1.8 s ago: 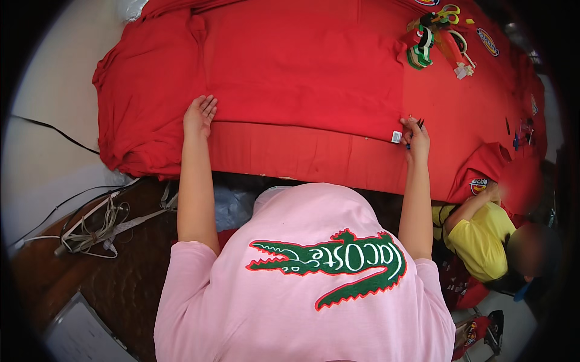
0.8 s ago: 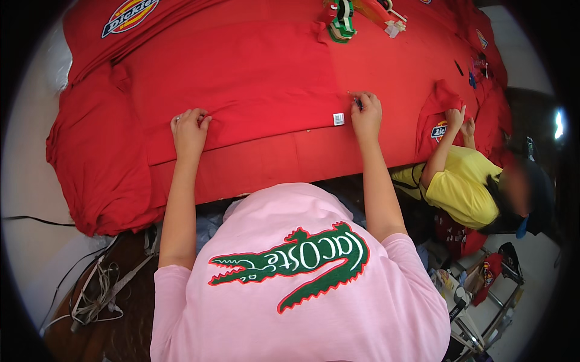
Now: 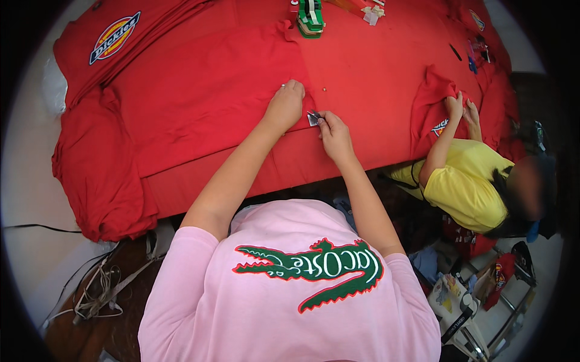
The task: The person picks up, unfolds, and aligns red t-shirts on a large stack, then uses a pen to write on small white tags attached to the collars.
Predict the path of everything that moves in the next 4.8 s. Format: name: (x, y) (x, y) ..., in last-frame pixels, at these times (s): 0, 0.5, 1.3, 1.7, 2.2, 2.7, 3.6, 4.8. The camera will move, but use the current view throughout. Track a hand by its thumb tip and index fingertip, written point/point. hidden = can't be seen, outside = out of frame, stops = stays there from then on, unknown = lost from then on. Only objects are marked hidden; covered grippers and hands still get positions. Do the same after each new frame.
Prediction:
red sleeveless Dickies shirt: (217, 98) (218, 100) (190, 107) (189, 128) (179, 119) (184, 122) (124, 182) (241, 164)
blue thread snips: (318, 119) (339, 99) (348, 111) stops
left hand: (301, 95)/(299, 91) (291, 128)/(289, 135) (198, 188)/(192, 184) (172, 187)/(170, 183) (215, 184)/(208, 166) (157, 170)/(159, 159) (167, 183)/(151, 161) (79, 239)/(77, 228)
right hand: (322, 119)/(320, 115) (333, 102)/(340, 93) (240, 105)/(237, 96) (257, 178)/(254, 169) (243, 160)/(244, 158) (266, 123)/(261, 120) (61, 257)/(53, 268) (461, 204)/(467, 196)

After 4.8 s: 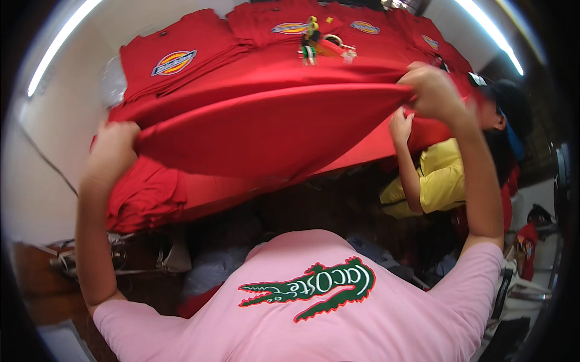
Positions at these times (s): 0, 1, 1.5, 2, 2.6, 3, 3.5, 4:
red sleeveless Dickies shirt: (272, 122) (246, 118) (238, 119) (243, 146) (243, 162) (235, 149) (238, 146) (230, 132)
left hand: (126, 144)/(128, 138) (78, 155)/(85, 152) (112, 198)/(102, 193) (192, 235)/(194, 231) (190, 230)/(184, 228) (224, 177)/(217, 159) (194, 143)/(183, 136) (174, 91)/(181, 88)
right hand: (409, 94)/(406, 86) (428, 10)/(420, 1) (391, 89)/(399, 79) (349, 179)/(345, 178) (336, 187)/(341, 188) (259, 148)/(255, 130) (289, 107)/(295, 103) (275, 91)/(278, 87)

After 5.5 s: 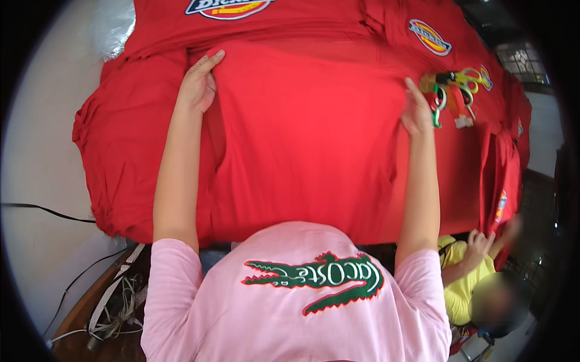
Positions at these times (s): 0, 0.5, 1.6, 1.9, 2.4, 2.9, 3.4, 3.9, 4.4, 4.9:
red sleeveless Dickies shirt: (306, 149) (300, 163) (306, 180) (304, 170) (301, 169) (329, 227) (389, 292) (421, 337) (320, 163) (312, 167)
left hand: (217, 53)/(222, 48) (209, 169)/(208, 158) (206, 129)/(201, 120) (206, 132)/(191, 118) (219, 214)/(205, 204) (332, 238)/(317, 229) (236, 278)/(247, 256) unknown
right hand: (408, 83)/(406, 78) (395, 178)/(396, 168) (420, 149)/(423, 152) (400, 156)/(407, 142) (368, 232)/(369, 227) (316, 246)/(294, 235) (519, 303)/(523, 296) (541, 221)/(545, 213) (398, 229)/(394, 228) (382, 211)/(387, 212)

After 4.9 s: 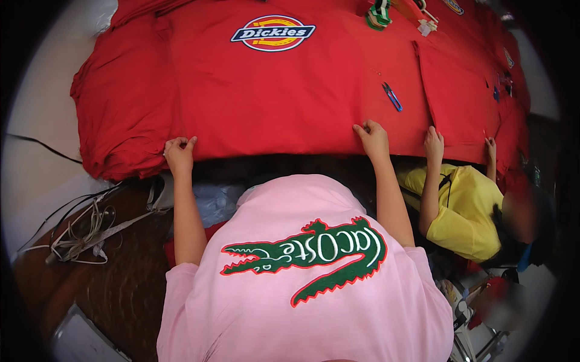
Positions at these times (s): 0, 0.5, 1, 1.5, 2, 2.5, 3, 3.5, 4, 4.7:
red sleeveless Dickies shirt: (270, 86) (270, 110) (265, 96) (277, 96) (273, 84) (269, 70) (273, 85) (272, 87) (269, 91) (274, 93)
left hand: (193, 140)/(184, 143) (199, 174)/(192, 173) (219, 113)/(209, 90) (217, 37)/(217, 41) (208, 35)/(231, 35) (193, 16)/(202, 15) (201, 28)/(203, 30) (202, 32)/(201, 33) (316, 98)/(314, 70) (308, 121)/(307, 94)
right hand: (357, 128)/(365, 131) (364, 152)/(370, 153) (315, 115)/(310, 94) (333, 39)/(338, 46) (349, 43)/(327, 42) (351, 7)/(348, 9) (341, 15)/(338, 18) (344, 21)/(337, 24) (345, 110)/(351, 110) (317, 114)/(318, 88)

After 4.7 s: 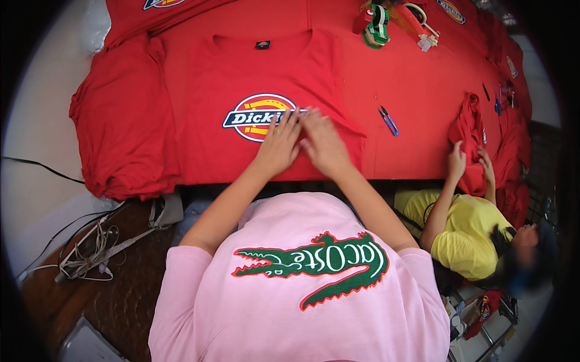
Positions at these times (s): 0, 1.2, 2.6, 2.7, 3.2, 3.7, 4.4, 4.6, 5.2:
small red bottle with white nozzle: (362, 22) (362, 22) (362, 22) (362, 22) (363, 26) (355, 17) (292, 96) (280, 99) (284, 119)
left hand: (301, 145)/(300, 118) (189, 138)/(182, 134) (206, 114)/(214, 117) (206, 116)/(214, 116) (203, 97)/(208, 97) (219, 97)/(228, 91) (291, 111)/(295, 86) (290, 111)/(296, 88) (293, 130)/(286, 93)
right hand: (310, 140)/(310, 114) (167, 326)/(140, 321) (254, 146)/(254, 159) (284, 126)/(285, 137) (367, 14)/(376, 18) (363, 7)/(369, 9) (314, 65)/(313, 60) (351, 58)/(352, 53) (291, 139)/(285, 124)

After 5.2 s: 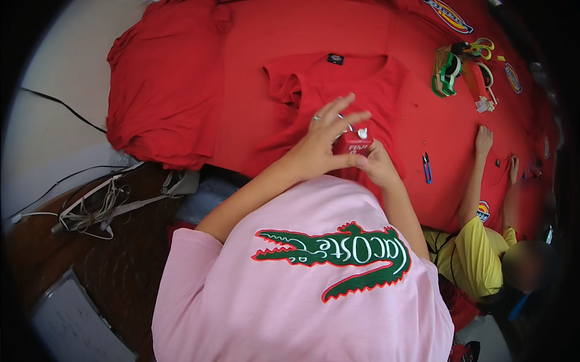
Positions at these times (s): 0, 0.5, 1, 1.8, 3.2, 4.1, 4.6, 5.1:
red sleeveless Dickies shirt: (331, 122) (326, 129) (322, 131) (321, 128) (328, 129) (331, 126) (338, 125) (344, 128)
small red bottle with white nozzle: (356, 143) (371, 110) (335, 99) (314, 90) (414, 100) (429, 103) stops
left hand: (358, 154)/(361, 116) (295, 85)/(306, 89) (288, 96)/(293, 97) (278, 94)/(279, 97) (282, 100)/(287, 94) (291, 106)/(297, 99) (274, 98)/(280, 108) (288, 103)/(294, 109)
right hand: (347, 158)/(344, 141) (365, 120)/(368, 103) (348, 103)/(335, 85) (332, 86)/(311, 71) (405, 97)/(412, 91) (307, 96)/(304, 86) (278, 113)/(293, 116) (279, 128)/(293, 131)

